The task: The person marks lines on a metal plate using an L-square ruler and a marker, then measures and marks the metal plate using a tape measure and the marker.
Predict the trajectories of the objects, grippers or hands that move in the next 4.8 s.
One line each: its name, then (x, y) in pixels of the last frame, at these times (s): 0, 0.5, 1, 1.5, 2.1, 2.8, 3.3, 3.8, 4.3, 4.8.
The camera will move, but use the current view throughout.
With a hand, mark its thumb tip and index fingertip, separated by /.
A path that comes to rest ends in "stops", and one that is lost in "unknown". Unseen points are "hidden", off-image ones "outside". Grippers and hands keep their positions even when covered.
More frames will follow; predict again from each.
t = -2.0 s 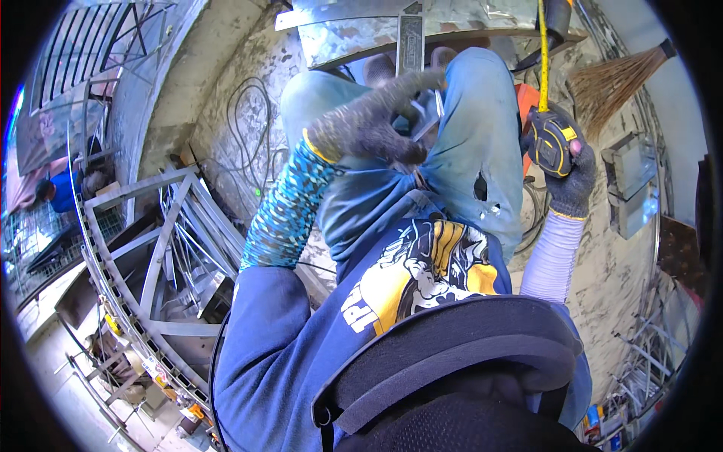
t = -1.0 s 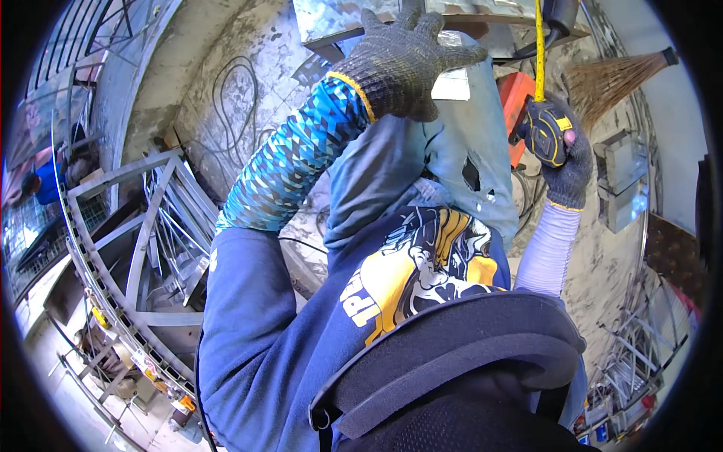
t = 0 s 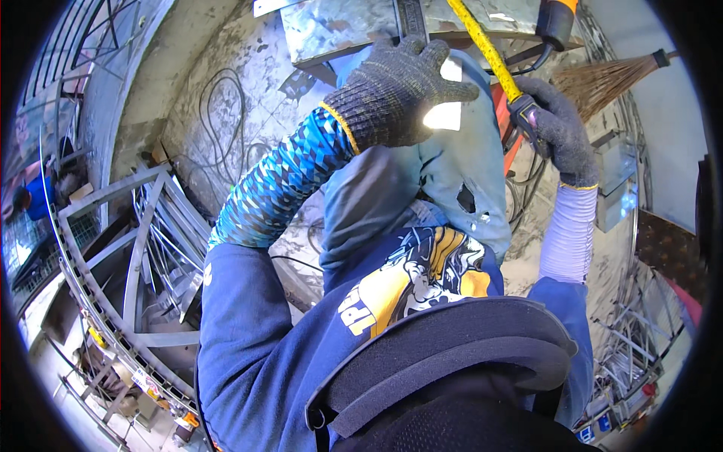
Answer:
yellow and black tape measure: (528, 119) (511, 118) (502, 127) (504, 134) (420, 108) (417, 110) (423, 114) (419, 107) (415, 107) (412, 109)
small square metal plate: (439, 96) (417, 91) (417, 91) (417, 91) (417, 91) (417, 91) (413, 91) (409, 84) stops
left hand: (424, 117)/(472, 86) (369, 48)/(362, 15) (367, 95)/(368, 83) (371, 101)/(370, 91) (373, 103)/(371, 96) stops
right hand: (531, 107)/(513, 85) (507, 123)/(500, 86) (494, 139)/(488, 95) (501, 145)/(490, 104) (494, 146)/(465, 110) (486, 159)/(463, 118) (478, 145)/(474, 126) (470, 119)/(473, 116) (470, 121)/(474, 120) (466, 125)/(466, 120)

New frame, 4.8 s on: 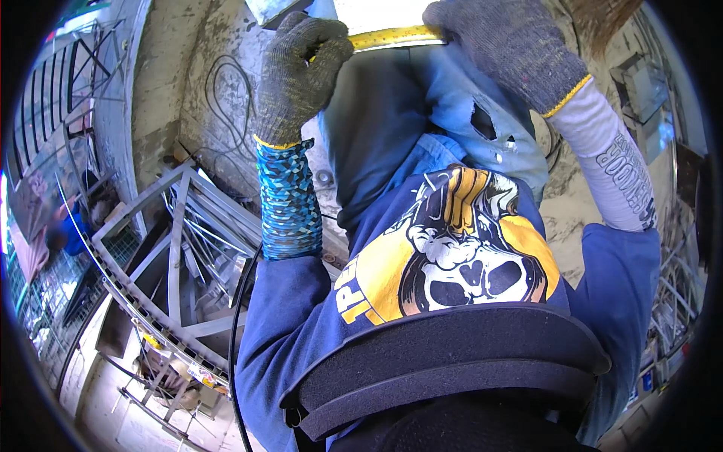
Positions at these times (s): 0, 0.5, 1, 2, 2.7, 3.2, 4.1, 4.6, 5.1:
right hand: (466, 42)/(466, 37) (462, 35)/(465, 27) (456, 30)/(458, 21) (444, 34)/(452, 32) (446, 28)/(449, 30) (444, 28)/(445, 25) (440, 31)/(443, 25) (432, 31)/(440, 25) (437, 30)/(438, 24)

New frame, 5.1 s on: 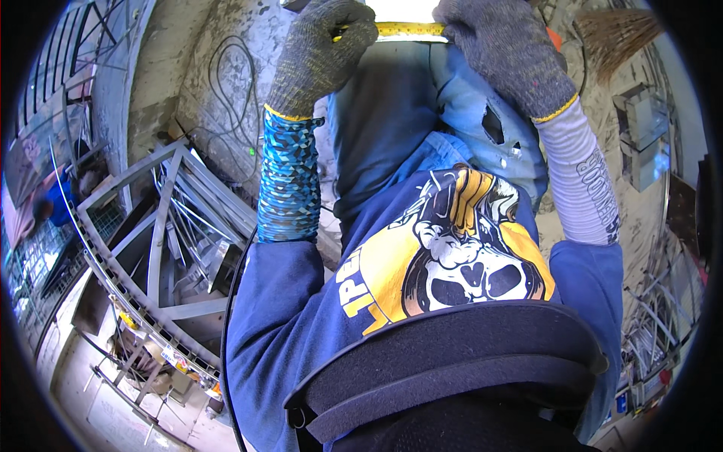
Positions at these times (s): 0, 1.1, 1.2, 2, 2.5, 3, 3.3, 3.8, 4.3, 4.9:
yellow and black tape measure: (410, 29) (409, 28) (410, 28) (418, 29) (423, 31) (426, 31) (426, 30) (434, 34) (533, 74) (479, 51)
small square metal plate: (404, 11) (408, 3) (408, 3) (413, 3) (417, 5) outside outside outside (421, 1) (432, 11)
left hand: (377, 29)/(370, 15) (376, 32)/(365, 13) (375, 32)/(364, 14) (386, 22)/(383, 7) (401, 24)/(400, 11) (399, 25)/(400, 13) (393, 24)/(394, 16) (392, 26)/(395, 22) (396, 25)/(394, 23) (405, 33)/(402, 30)
right hand: (460, 32)/(461, 26) (455, 31)/(459, 29) (455, 31)/(458, 28) (457, 31)/(464, 31) (459, 32)/(468, 32) (460, 27)/(458, 7) (455, 31)/(461, 12) (531, 176)/(508, 116) (504, 447)/(462, 432) (413, 409)/(377, 393)

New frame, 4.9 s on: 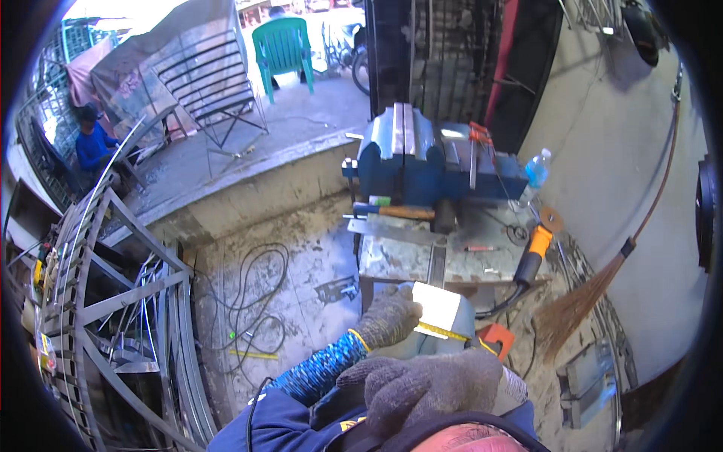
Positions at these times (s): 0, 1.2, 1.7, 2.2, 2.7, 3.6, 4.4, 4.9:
yellow and black tape measure: (452, 336) (481, 345) (482, 347) (482, 348) (482, 349) (484, 346) stops
white marker pen: (480, 249) hidden hidden hidden hidden (443, 349) stops
right hand: (415, 451)/(395, 440) (485, 243)/(491, 240) (510, 259)/(506, 253) (494, 238)/(491, 239) (497, 227)/(498, 224) (421, 344)/(433, 335) (421, 351)/(432, 334) (418, 354)/(428, 336)

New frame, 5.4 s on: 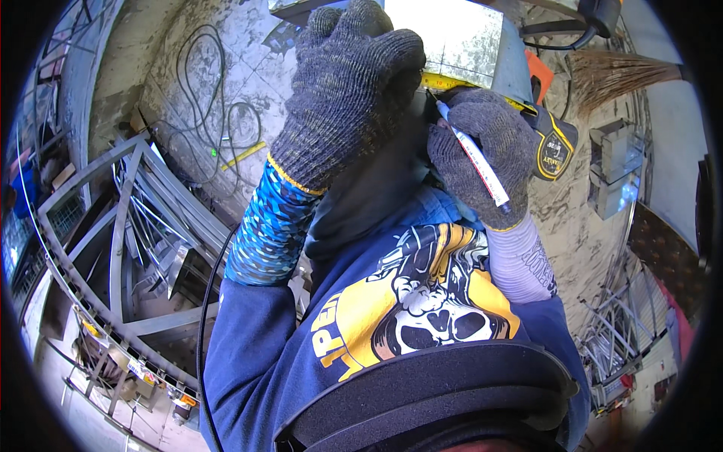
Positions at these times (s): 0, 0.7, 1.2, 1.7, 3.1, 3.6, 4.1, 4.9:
right hand: (426, 137)/(437, 109) (426, 141)/(443, 113) (428, 133)/(438, 114) (427, 139)/(441, 110) (442, 133)/(462, 113) stops

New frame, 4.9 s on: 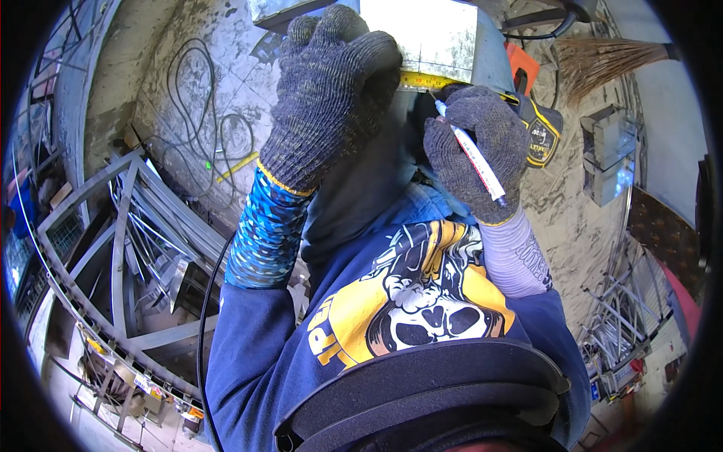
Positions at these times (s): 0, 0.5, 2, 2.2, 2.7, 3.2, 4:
yellow and black tape measure: (542, 134) (542, 133) (547, 90) (532, 90) stops
small square metal plate: (421, 40) (419, 38) (418, 45) (420, 46) (413, 46) outside outside
left hand: (388, 75)/(392, 56) (388, 73)/(390, 53) (382, 89)/outside (388, 84)/outside (394, 88)/outside (295, 6)/outside (312, 7)/outside
right hand: (425, 130)/(444, 108) (425, 131)/(444, 109) (591, 92)/(560, 58) (578, 92)/(548, 54) (577, 90)/(537, 53) stops

